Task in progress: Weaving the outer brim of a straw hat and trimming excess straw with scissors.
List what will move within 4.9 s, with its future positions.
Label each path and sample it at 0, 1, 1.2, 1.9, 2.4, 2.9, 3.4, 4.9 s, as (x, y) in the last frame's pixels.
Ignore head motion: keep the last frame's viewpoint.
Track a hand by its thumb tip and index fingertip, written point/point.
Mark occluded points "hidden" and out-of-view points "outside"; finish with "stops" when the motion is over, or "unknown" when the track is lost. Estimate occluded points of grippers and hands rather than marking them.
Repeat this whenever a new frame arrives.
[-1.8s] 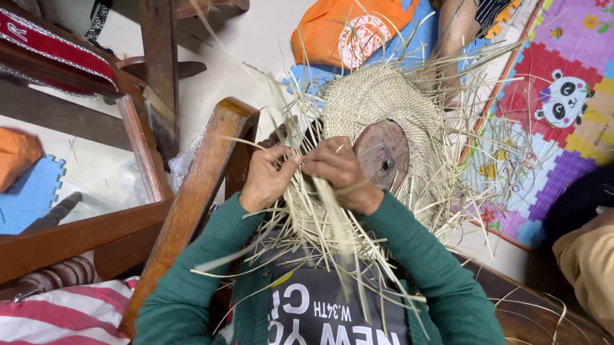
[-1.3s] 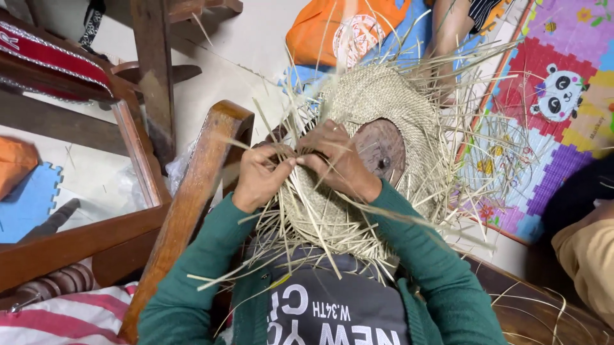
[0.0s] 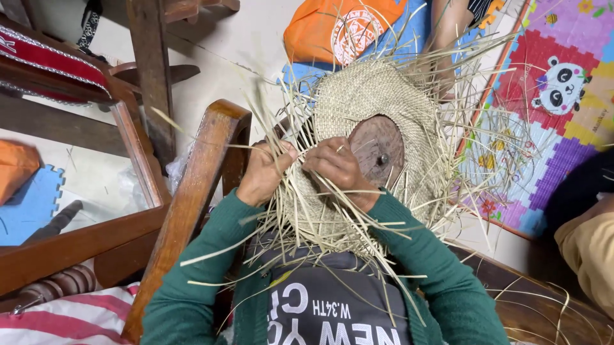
left hand: (292, 155)/(294, 155) (297, 162)/(299, 156) (297, 164)/(301, 162) (291, 153)/(286, 171) (290, 157)/(295, 155) (290, 156)/(295, 160) stops
right hand: (302, 170)/(304, 168) (316, 133)/(312, 144) (288, 134)/(288, 140) (314, 155)/(300, 152) (301, 143)/(304, 144) (298, 150)/(301, 152) (305, 144)/(310, 162) (294, 159)/(297, 145)

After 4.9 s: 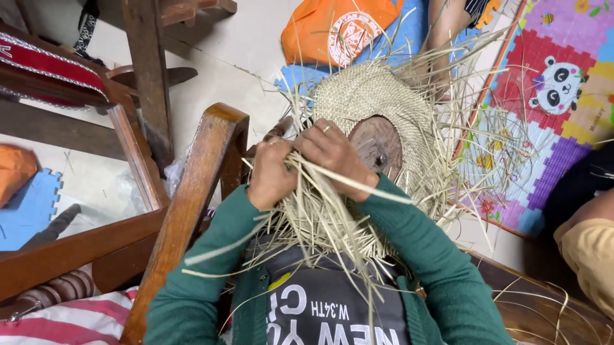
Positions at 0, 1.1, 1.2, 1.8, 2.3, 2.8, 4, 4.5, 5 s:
left hand: (292, 166)/(291, 159) (303, 151)/(305, 147) (307, 152)/(309, 147) (304, 154)/(297, 155) (304, 152)/(304, 155) (300, 134)/(291, 139) (313, 164)/(308, 139) (303, 162)/(300, 149) (319, 159)/(297, 159)
right hand: (293, 158)/(296, 144) (313, 148)/(310, 143) (310, 146)/(310, 146) (315, 148)/(312, 152) (313, 153)/(310, 158) (289, 211)/(299, 189) (323, 142)/(316, 134) (319, 149)/(315, 143) (335, 145)/(332, 147)

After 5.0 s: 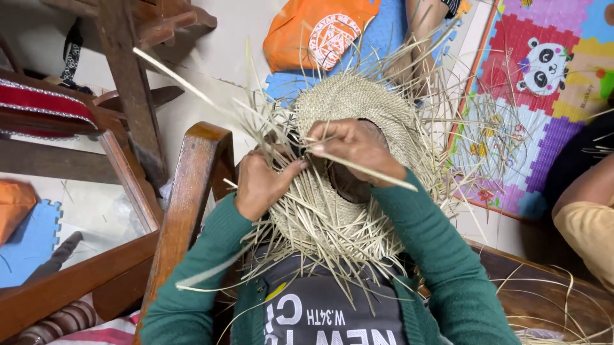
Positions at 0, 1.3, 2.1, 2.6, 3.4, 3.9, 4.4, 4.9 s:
left hand: (304, 164)/(283, 167) (305, 155)/(299, 148) (306, 149)/(283, 160) (299, 162)/(287, 148) (296, 157)/(295, 162) (298, 154)/(290, 162) (300, 157)/(300, 159) (305, 149)/(285, 143)
right hand: (317, 150)/(314, 152) (308, 146)/(311, 150) (316, 160)/(309, 158) (258, 219)/(254, 220) (301, 156)/(300, 151) (303, 154)/(303, 145) (303, 153)/(304, 153) (308, 153)/(304, 155)

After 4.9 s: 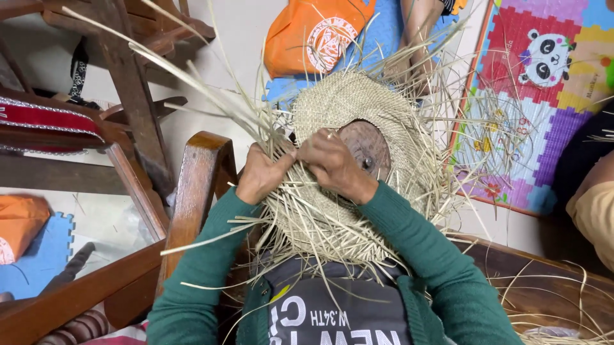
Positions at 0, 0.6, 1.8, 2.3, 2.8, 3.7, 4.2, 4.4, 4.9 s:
partly woven straw hat: (352, 160) (351, 159) (341, 159) (351, 161) (347, 161) (338, 159) stops
left hand: (299, 153)/(279, 149) (280, 168)/(276, 172) (267, 178)/(269, 186) (270, 179)/(272, 189) (265, 182)/(261, 184) (254, 182)/(259, 184) (262, 184)/(266, 180) (259, 178)/(266, 179) (264, 180)/(266, 180)
right hand: (301, 156)/(298, 159) (292, 167)/(300, 167) (272, 178)/(271, 188) (285, 171)/(268, 178) (272, 193)/(252, 191) (281, 171)/(259, 176) (267, 191)/(260, 177) (259, 178)/(261, 169) (270, 200)/(266, 190)

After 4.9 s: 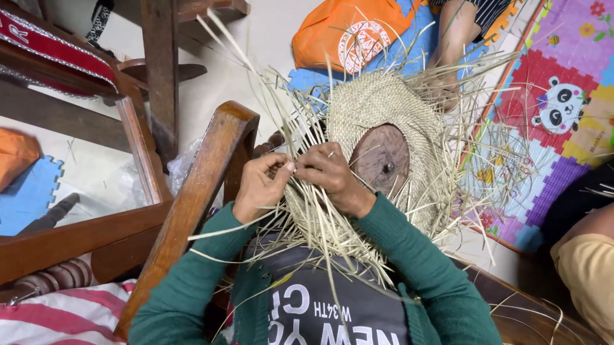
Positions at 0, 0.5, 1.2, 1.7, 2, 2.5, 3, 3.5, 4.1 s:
left hand: (291, 166)/(292, 167) (293, 165)/(288, 170) (287, 161)/(294, 162) (300, 161)/(303, 158) (299, 160)/(301, 159) stops
right hand: (297, 187)/(293, 176) (298, 167)/(296, 161) (302, 164)/(299, 163) (308, 148)/(303, 152) (306, 160)/(303, 158) (316, 180)/(307, 169) (302, 159)/(302, 161) (308, 155)/(310, 155) (300, 161)/(310, 162)

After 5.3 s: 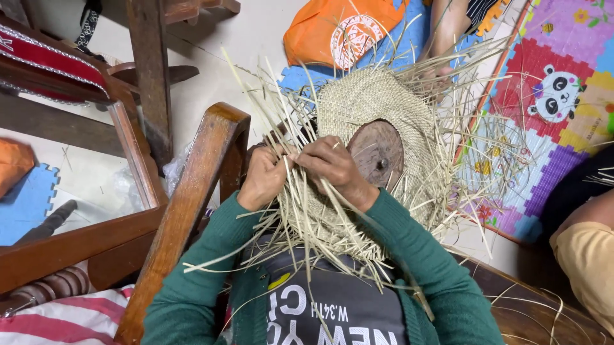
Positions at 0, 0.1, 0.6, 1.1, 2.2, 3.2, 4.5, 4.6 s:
left hand: (289, 161)/(291, 172) (292, 158)/(292, 169) (295, 151)/(298, 157) (299, 157)/(300, 153) (302, 156)/(295, 167) (308, 154)/(309, 151) (316, 140)/(298, 152) (316, 138)/(300, 146)
right hand: (300, 162)/(298, 163) (300, 159)/(297, 157) (305, 160)/(298, 159) (310, 142)/(301, 142) (298, 148)/(303, 149) (316, 143)/(316, 136) (345, 154)/(353, 147) (351, 159)/(360, 155)

